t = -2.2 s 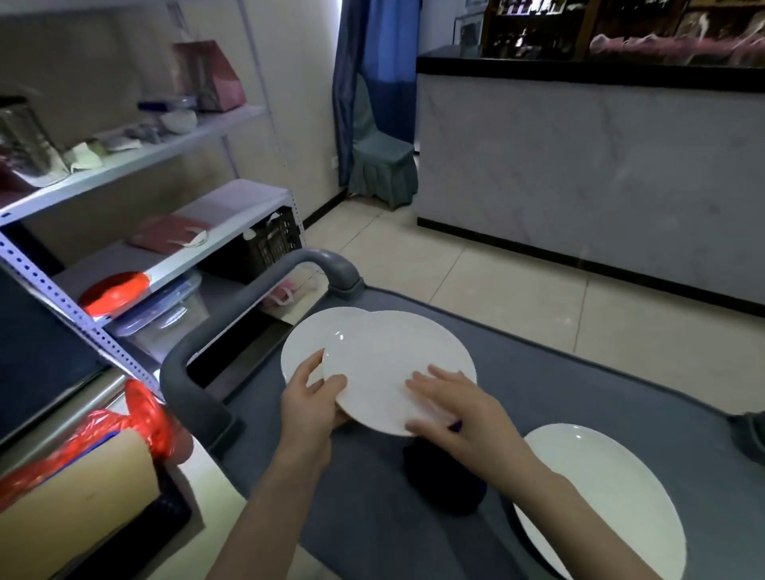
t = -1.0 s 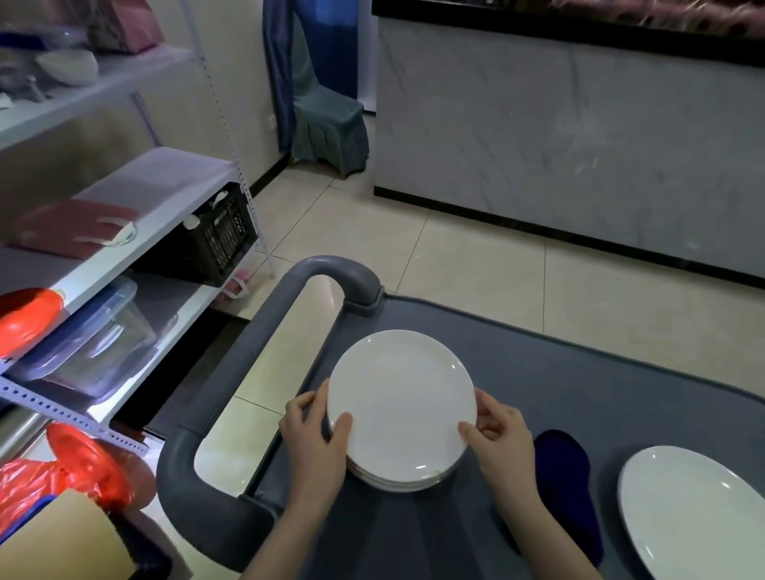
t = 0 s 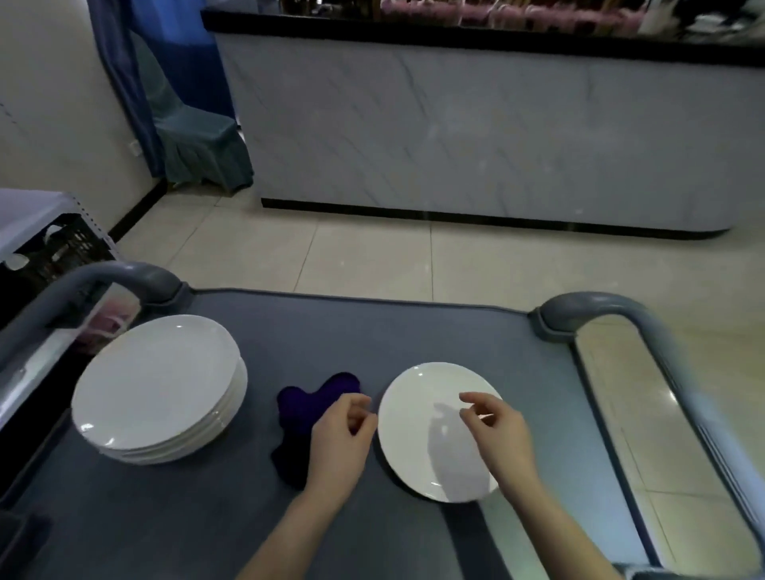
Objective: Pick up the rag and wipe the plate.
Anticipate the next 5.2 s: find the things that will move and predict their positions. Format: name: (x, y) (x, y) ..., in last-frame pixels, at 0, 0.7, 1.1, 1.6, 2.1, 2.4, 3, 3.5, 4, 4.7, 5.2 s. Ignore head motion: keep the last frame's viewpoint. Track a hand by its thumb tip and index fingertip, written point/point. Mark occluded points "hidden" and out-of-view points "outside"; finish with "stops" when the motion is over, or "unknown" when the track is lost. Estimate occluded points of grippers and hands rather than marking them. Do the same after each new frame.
white round plate: (443, 431) (446, 432) (440, 411) (415, 388) (417, 394) (410, 390) (390, 369) (398, 349) (395, 363) (367, 374) (396, 372)
dark purple rag: (306, 421) (306, 421) (306, 421) (306, 421) (306, 421) (306, 421) (291, 388) (337, 381) (344, 336) (332, 374) (329, 357)
left hand: (371, 416)/(371, 403) (395, 439)/(387, 404) (387, 423)/(375, 393) (306, 373)/(309, 360) (344, 396)/(333, 367) (328, 386)/(309, 397) (322, 298)/(309, 298) (379, 408)/(415, 379) (384, 340)/(400, 300) (405, 359)/(432, 318) (361, 361)/(369, 317)
right hand: (464, 411)/(458, 397) (504, 440)/(499, 403) (496, 411)/(488, 380) (460, 385)/(459, 349) (458, 388)/(460, 356) (452, 385)/(456, 353) (434, 366)/(442, 326) (445, 352)/(443, 330) (438, 368)/(435, 340) (414, 365)/(412, 337) (443, 378)/(441, 340)

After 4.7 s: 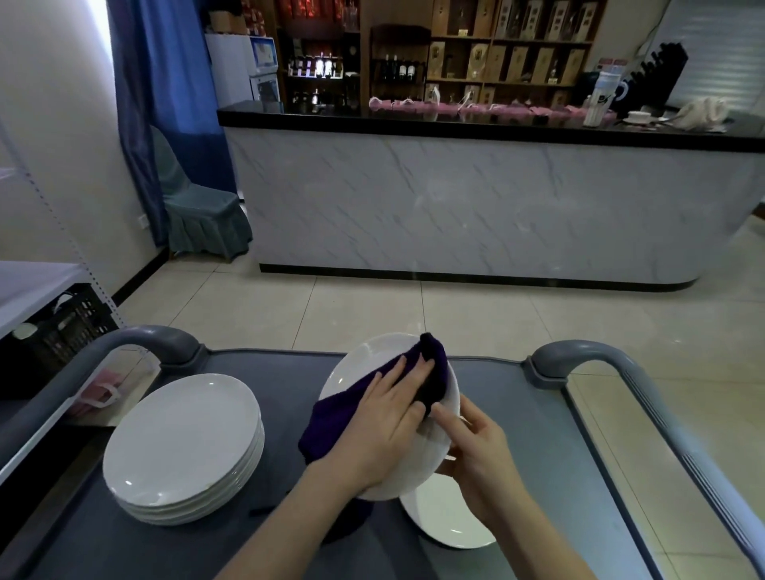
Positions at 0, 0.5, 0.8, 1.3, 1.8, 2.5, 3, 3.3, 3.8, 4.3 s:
white round plate: (388, 416) (413, 413) (414, 397) (399, 430) (442, 441) (431, 451) (412, 414) (414, 462) (414, 408) (408, 398)
dark purple rag: (365, 413) (356, 401) (358, 448) (336, 414) (354, 452) (345, 455) (336, 458) (325, 465) (333, 461) (336, 459)
left hand: (421, 401)/(441, 365) (378, 408)/(385, 367) (412, 457)/(427, 412) (391, 364)/(404, 330) (408, 384)/(410, 367) (397, 374)/(396, 375) (354, 367)/(356, 365) (392, 384)/(391, 384) (353, 367)/(354, 365) (351, 362)/(350, 356)
right hand: (430, 405)/(425, 382) (455, 417)/(450, 383) (454, 403)/(449, 380) (431, 417)/(424, 384) (433, 392)/(424, 378) (440, 381)/(428, 376) (457, 372)/(455, 366) (413, 382)/(417, 396) (461, 356)/(455, 370) (464, 348)/(454, 369)

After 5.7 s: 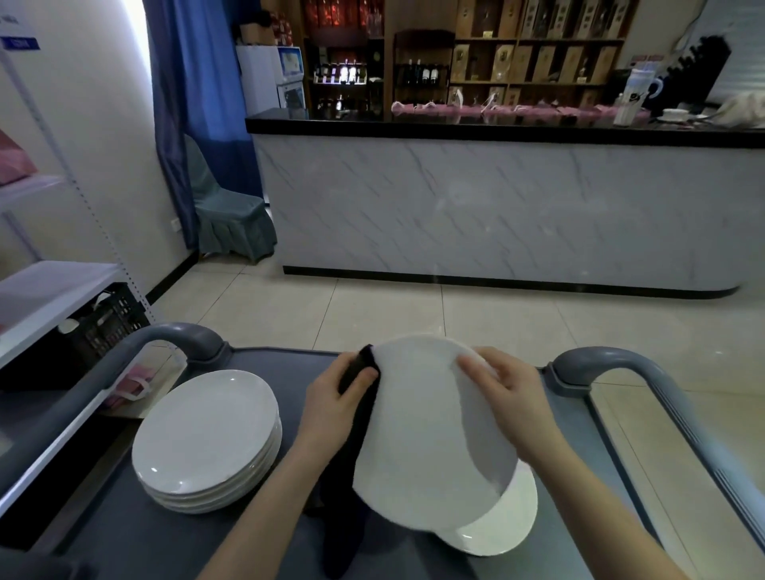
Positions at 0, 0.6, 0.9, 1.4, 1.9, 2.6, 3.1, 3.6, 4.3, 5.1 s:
white round plate: (432, 433) (419, 440) (417, 391) (413, 450) (402, 398) (418, 395) (413, 431) (411, 449) (411, 422) (409, 436)
dark purple rag: (345, 464) (330, 464) (348, 464) (322, 468) (346, 474) (357, 478) (334, 473) (323, 476) stops
left hand: (372, 368)/(375, 364) (378, 370)/(381, 366) (353, 368)/(349, 347) (376, 378)/(379, 369) (339, 373)/(340, 357) (357, 376)/(353, 361) (362, 373)/(367, 358) (366, 382)/(372, 365) (359, 369)/(360, 357) (359, 379)/(363, 361)
right hand: (463, 353)/(456, 369) (441, 365)/(436, 369) (479, 358)/(465, 364) (437, 370)/(432, 380) (454, 372)/(452, 372) (480, 373)/(466, 382) (461, 367)/(451, 380) (436, 375)/(429, 374) (449, 361)/(443, 372) (435, 367)/(429, 372)

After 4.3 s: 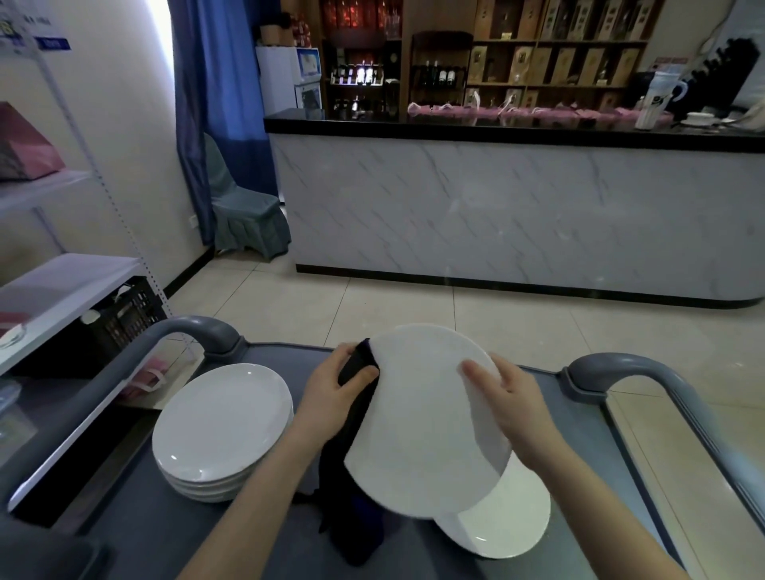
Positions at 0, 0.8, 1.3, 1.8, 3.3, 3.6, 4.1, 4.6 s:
white round plate: (426, 420) (424, 434) (413, 382) (423, 412) (426, 424) (415, 384) (390, 384) (399, 386)
dark purple rag: (343, 466) (338, 467) (374, 477) (347, 473) (357, 488) (388, 488) (367, 483) (363, 464)
left hand: (375, 366)/(376, 354) (375, 376)/(380, 358) (355, 380)/(345, 372) (363, 368)/(363, 353) (364, 381)/(364, 368) (355, 388)/(346, 382) (328, 383)/(330, 382) (325, 377)/(338, 375)
right hand: (464, 361)/(459, 372) (451, 366)/(444, 371) (470, 366)/(458, 368) (460, 351)/(453, 363) (461, 360)/(453, 365) (476, 364)/(461, 368) (419, 470)/(399, 422) (426, 412)/(413, 401)

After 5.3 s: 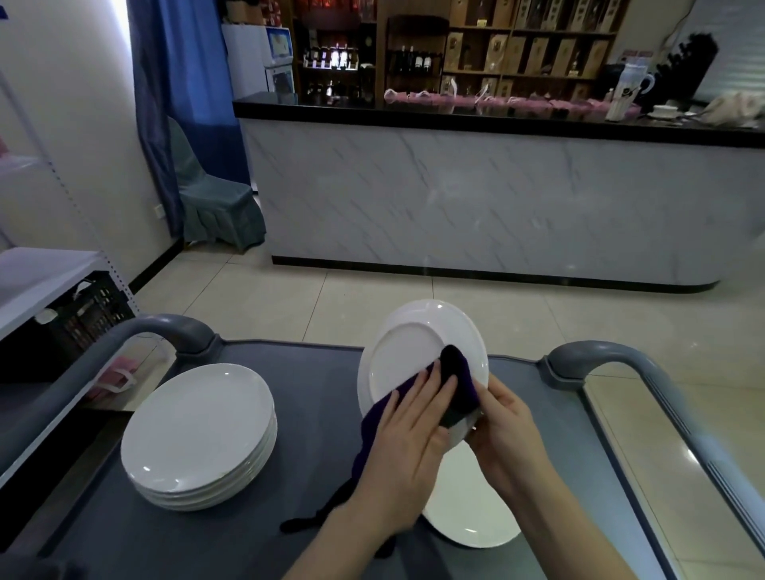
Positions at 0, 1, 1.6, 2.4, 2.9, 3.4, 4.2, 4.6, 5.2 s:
white round plate: (423, 377) (419, 403) (434, 365) (350, 407) (279, 436) (212, 425) (198, 426) stops
dark purple rag: (382, 425) (379, 423) (355, 479) (358, 494) stops
left hand: (442, 420)/(455, 373) (424, 372)/(434, 331) (389, 460)/(384, 408) (290, 423)/(273, 398) (206, 475)/(182, 443) (141, 454)/(129, 423) (125, 444)/(124, 420) (143, 418)/(149, 394) (426, 470)/(431, 450)
right hand: (467, 376)/(447, 366) (451, 402)/(435, 386) (471, 374)/(456, 359) (366, 469)/(342, 450) (345, 428)/(343, 390) (283, 427)/(277, 403) (261, 428)/(259, 404) (314, 425)/(306, 416) (502, 466)/(500, 452)

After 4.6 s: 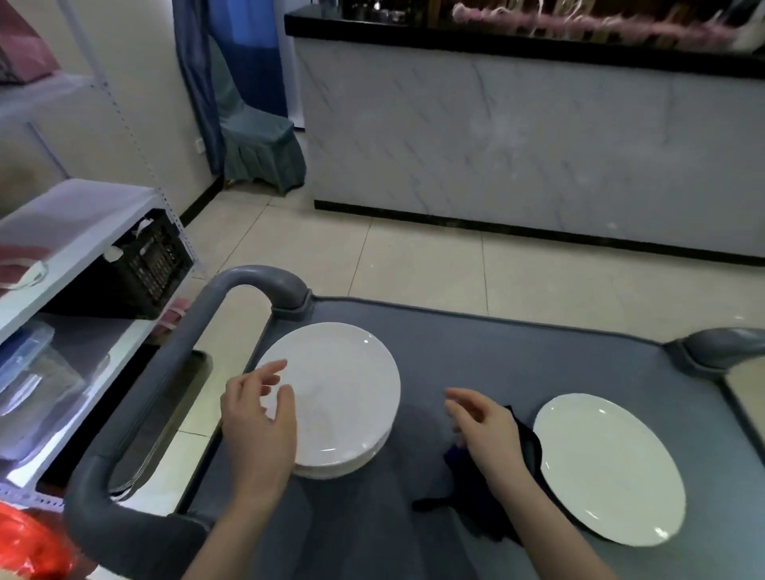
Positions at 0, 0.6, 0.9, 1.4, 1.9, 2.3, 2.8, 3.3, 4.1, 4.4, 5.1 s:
white round plate: (610, 469) (610, 469) (609, 468) (616, 467) (604, 433) (575, 440) (599, 436) (599, 420) (625, 413) (634, 389) (654, 448)
dark purple rag: (484, 484) (484, 484) (484, 484) (484, 484) (484, 484) (491, 489) (489, 437) (575, 430) (545, 407) (597, 428) (580, 458)
left hand: (283, 387)/(288, 361) (585, 465)/(597, 446) (572, 471)/(558, 436) (557, 476)/(553, 435) (508, 433)/(511, 408) (478, 471)/(482, 444) (474, 375)/(477, 374) (590, 421)/(607, 390) (567, 381)/(558, 325) (645, 459)/(651, 397) (567, 375)/(594, 364)
right hand: (449, 403)/(443, 394) (658, 465)/(653, 448) (671, 484)/(662, 458) (669, 480)/(671, 457) (663, 438)/(659, 404) (633, 445)/(626, 411) (659, 439)/(662, 401) (658, 434)/(667, 395) (690, 430)/(694, 383) (702, 414)/(695, 368) (725, 425)/(716, 389)

